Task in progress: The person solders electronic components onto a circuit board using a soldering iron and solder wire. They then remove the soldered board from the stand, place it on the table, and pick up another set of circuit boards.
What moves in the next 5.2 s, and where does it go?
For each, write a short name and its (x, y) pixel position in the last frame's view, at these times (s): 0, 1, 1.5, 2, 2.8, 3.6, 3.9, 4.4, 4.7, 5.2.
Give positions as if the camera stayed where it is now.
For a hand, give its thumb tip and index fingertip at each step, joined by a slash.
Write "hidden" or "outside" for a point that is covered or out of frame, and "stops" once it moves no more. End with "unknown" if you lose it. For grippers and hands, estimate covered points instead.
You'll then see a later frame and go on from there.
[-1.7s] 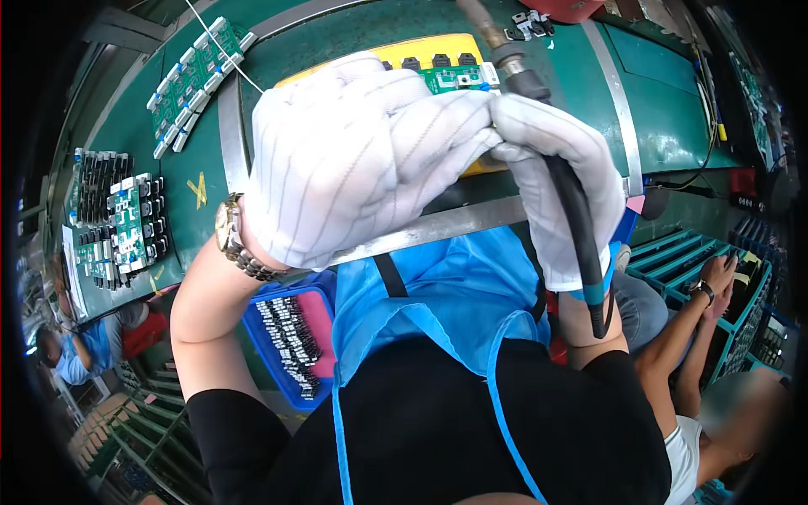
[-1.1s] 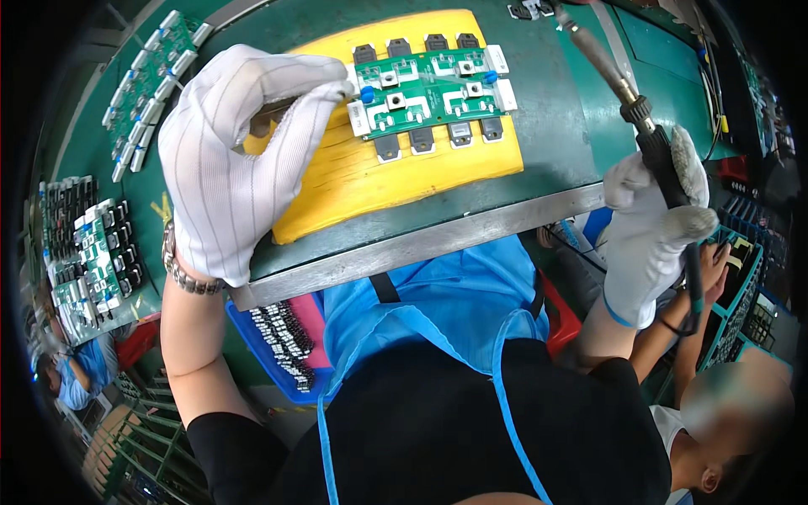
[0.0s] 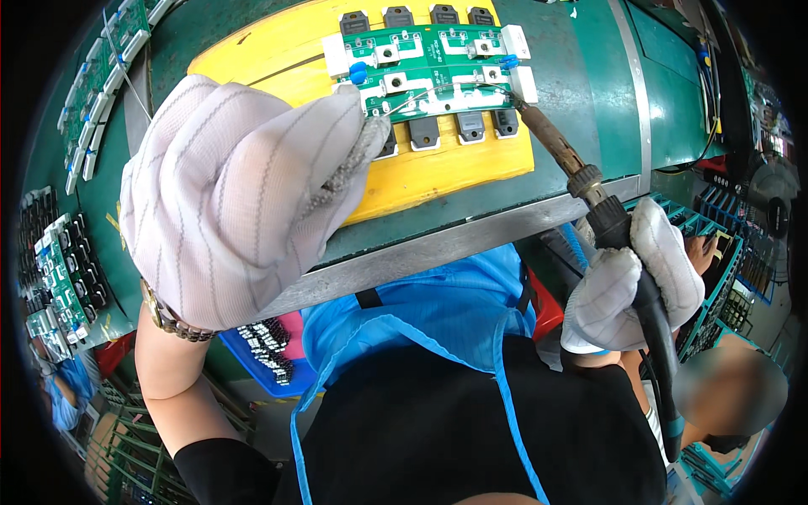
soldering iron: (606, 217) (601, 218) (622, 225) (607, 225) hidden (646, 98) (658, 116) (669, 109) (699, 110) (658, 214)
solder wire: (394, 109) (405, 102) (392, 100) (390, 100) (164, 32) outside outside outside outside (331, 82)
left hand: (317, 149)/(360, 110) (326, 134)/(362, 94) (303, 130)/(359, 88) (303, 125)/(357, 91) (280, 94)/(293, 69) (149, 45)/(164, 15) outside outside outside (278, 104)/(280, 74)
right hand: (601, 270)/(628, 207) (583, 262)/(614, 227) (637, 289)/(636, 232) (602, 278)/(614, 228) (636, 39)/(649, 15) (624, 39)/(667, 36) (648, 65)/(675, 50) (665, 71)/(681, 60) (707, 94)/(694, 65) (702, 235)/(680, 191)

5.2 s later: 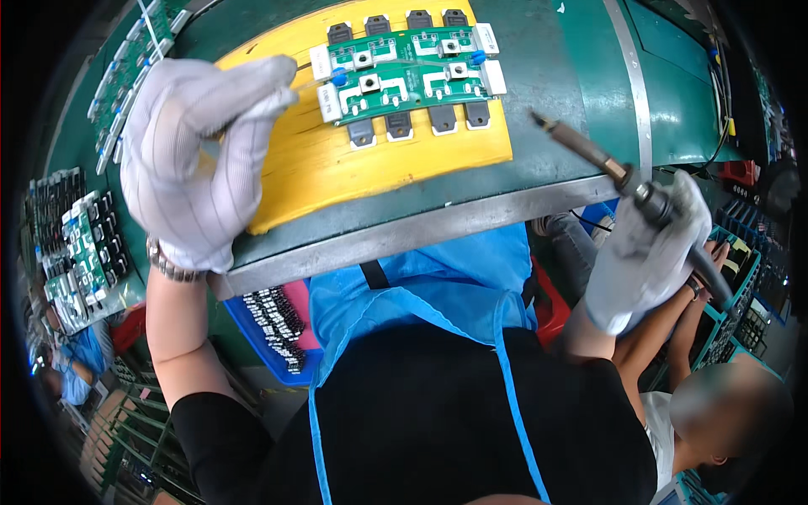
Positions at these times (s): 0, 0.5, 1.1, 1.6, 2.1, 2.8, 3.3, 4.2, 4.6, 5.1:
soldering iron: (649, 199) (596, 215) (608, 219) (613, 226) (586, 195) (579, 179) (581, 183) (572, 187) (576, 189) (639, 211)
solder wire: (316, 81) (320, 90) (337, 99) (342, 107) (342, 102) (361, 114) (347, 94) (366, 113) (269, 31) (235, 31)
left hand: (275, 100)/(275, 76) (271, 104)/(284, 78) (282, 117)/(299, 86) (287, 126)/(310, 92) (288, 116)/(306, 83) (306, 135)/(328, 101) (297, 109)/(309, 82) (294, 128)/(317, 101) (257, 119)/(278, 64) (415, 88)/outside
right hand: (695, 219)/(674, 177) (621, 252)/(646, 216) (674, 216)/(692, 213) (707, 233)/(724, 236) (617, 247)/(630, 205) (604, 226)/(629, 188) (604, 221)/(632, 188) (583, 220)/(606, 186) (585, 211)/(602, 180) (686, 246)/(679, 205)

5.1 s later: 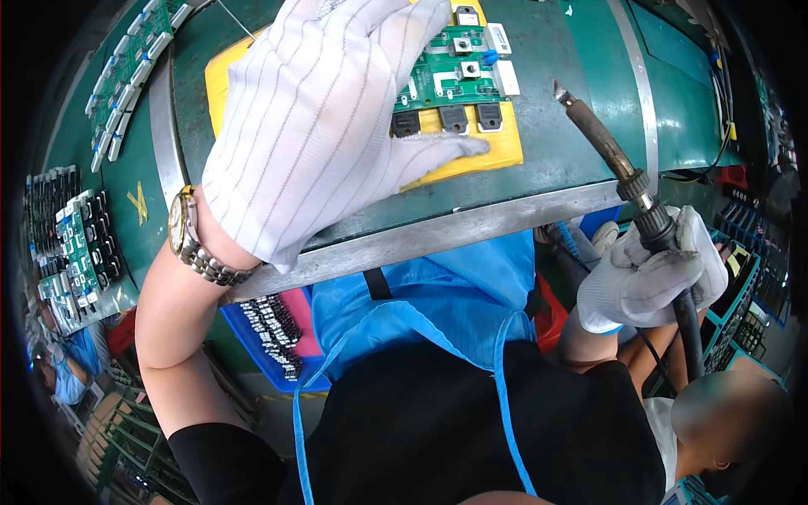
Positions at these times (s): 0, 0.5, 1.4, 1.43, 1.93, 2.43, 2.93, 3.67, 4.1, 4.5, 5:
soldering iron: (651, 225) (635, 221) (624, 207) (625, 205) (601, 197) (595, 195) (609, 193) (596, 186) (614, 191) (582, 180) (583, 179)
solder wire: (240, 23) (246, 30) (330, 49) (334, 50) (390, 72) (392, 85) (385, 83) (401, 82) (371, 86) (377, 95) (431, 135)
left hand: (426, 91)/outside (465, 134)/(469, 17) (376, 50)/outside (337, 39)/outside (319, 72)/(341, 51) (323, 79)/(340, 68) (317, 77)/(335, 62) (334, 86)/(357, 67) (297, 80)/(324, 62) (338, 90)/(363, 74) (366, 176)/(402, 157)
right hand: (698, 261)/(691, 219) (679, 257)/(673, 209) (665, 239)/(642, 196) (666, 239)/(642, 196) (627, 215)/(598, 199) (617, 214)/(604, 189) (653, 225)/(639, 189) (623, 186)/(610, 165) (655, 209)/(627, 172) (619, 190)/(613, 152) (608, 188)/(600, 166)

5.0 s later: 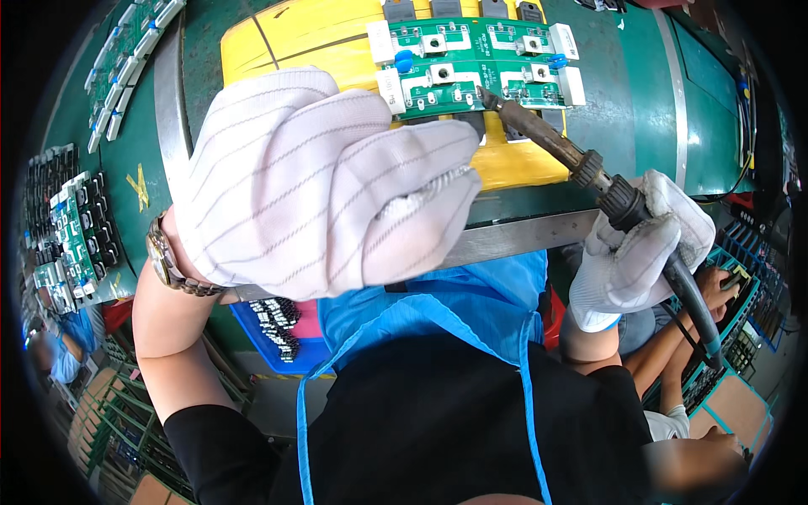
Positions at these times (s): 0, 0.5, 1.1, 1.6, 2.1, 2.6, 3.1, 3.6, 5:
soldering iron: (620, 201) (639, 211) (638, 211) (617, 205) (615, 203) (612, 209) (610, 204) (596, 208) (613, 217)
solder wire: (482, 141) (483, 138) (426, 100) (437, 101) (443, 101) (430, 87) (441, 95) (410, 103) (425, 103)
left hand: (402, 178)/(451, 164) (390, 177)/(446, 151) (355, 98)/(399, 70) (355, 96)/(393, 69) (367, 103)/(402, 83) (356, 74)/(387, 57) (372, 97)/(412, 72) (331, 92)/(362, 75) (324, 113)/(359, 78)
right hand: (646, 216)/(636, 188) (649, 210)/(626, 175) (684, 249)/(669, 194) (652, 236)/(619, 192) (652, 234)/(629, 193) (641, 237)/(620, 199) (634, 232)/(613, 195) (620, 238)/(601, 197) (663, 258)/(604, 234)

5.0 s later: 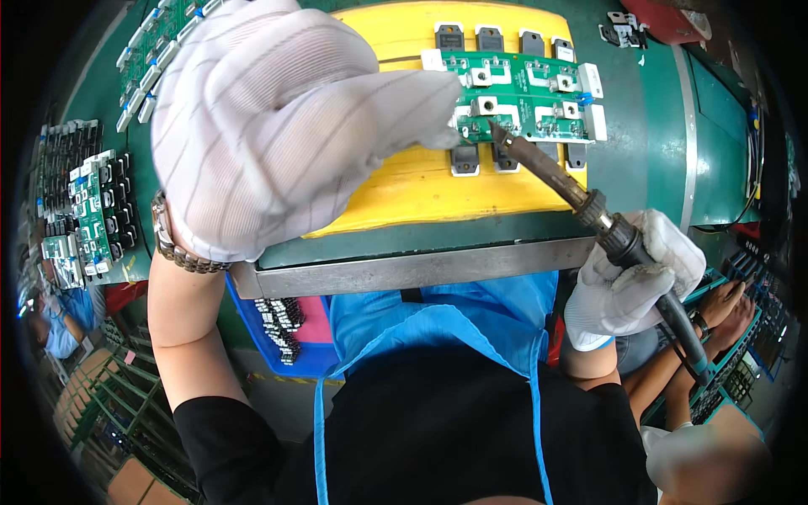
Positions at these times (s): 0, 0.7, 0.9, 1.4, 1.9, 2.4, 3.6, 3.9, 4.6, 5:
soldering iron: (619, 240) (591, 236) (589, 235) (610, 236) (590, 234) (587, 231) (742, 164) (730, 149) (596, 101) (614, 201)
solder wire: (461, 129) (444, 120) (443, 123) (443, 119) (443, 116) hidden outside hidden hidden hidden
green circuit board with black transistors: (516, 96) (516, 96) (516, 96) (516, 96) (516, 96) (516, 96) (516, 96) (516, 96) (488, 39) (522, 54)
yellow pad: (442, 120) (442, 120) (442, 120) (442, 120) (442, 120) (442, 120) (442, 120) (442, 120) (413, 99) (456, 135)
left hand: (368, 127)/(405, 100) (382, 122)/(426, 93) (382, 124)/(429, 98) (368, 96)/(439, 67) (370, 102)/(436, 75) (345, 110)/(415, 90) (311, 21)/outside outside (302, 43)/(281, 51) outside
right hand: (661, 276)/(609, 257) (602, 273)/(595, 234) (588, 275)/(592, 237) (591, 261)/(592, 235) (595, 270)/(601, 226) (576, 286)/(592, 226) (734, 124)/(753, 119) (715, 110)/(734, 97) (579, 123)/(580, 85) (512, 277)/(580, 237)

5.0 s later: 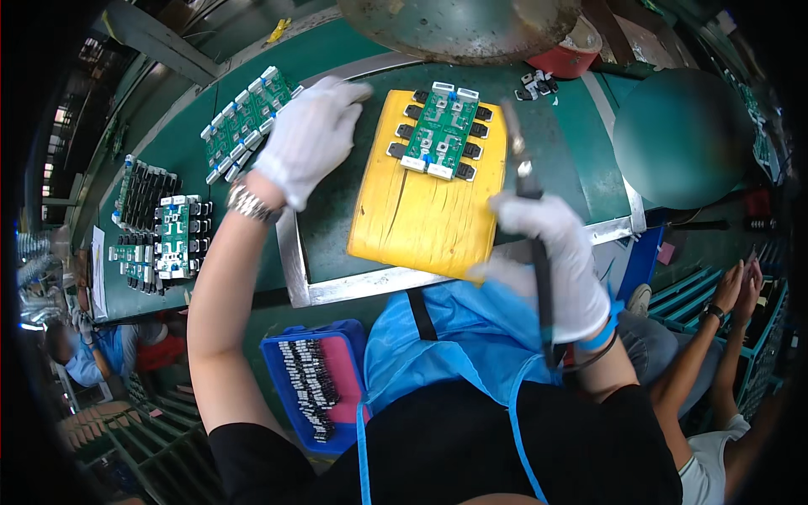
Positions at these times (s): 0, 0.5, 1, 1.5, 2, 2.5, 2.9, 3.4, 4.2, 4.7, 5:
soldering iron: (530, 196) (588, 181) (561, 160) (569, 177) (431, 232) (491, 186) (577, 191) (558, 198) (543, 146) (551, 140) (524, 135)
solder wire: hidden hidden hidden hidden hidden (407, 226) (323, 133) (346, 153) (396, 198) (402, 209) (410, 229)
green circuit board with black transistors: (441, 130) (426, 138) (429, 148) (430, 152) (430, 152) (430, 152) (430, 152) (430, 152) (445, 161) (453, 156) (454, 155)
yellow pad: (427, 183) (458, 175) (461, 170) (471, 161) (471, 161) (471, 161) (471, 161) (471, 161) (473, 178) stops
left hand: (354, 105)/(360, 97) (325, 154)/(347, 145) (328, 209)/(346, 189) (316, 260)/(327, 256) (384, 303)/(397, 296) (360, 219)/(367, 200) (273, 123)/(286, 112) (331, 142)/(329, 139) (378, 209)/(352, 201) (383, 220)/(360, 213) (386, 241)/(362, 226)
right hand: (482, 270)/(507, 221) (562, 213)/(569, 184) (552, 190)/(552, 167) (549, 205)/(556, 198) (434, 283)/(433, 272) (483, 249)/(477, 228) (544, 198)/(556, 167) (563, 214)/(588, 177) (494, 205)/(520, 148) (498, 196)/(531, 141) (478, 191)/(494, 142)

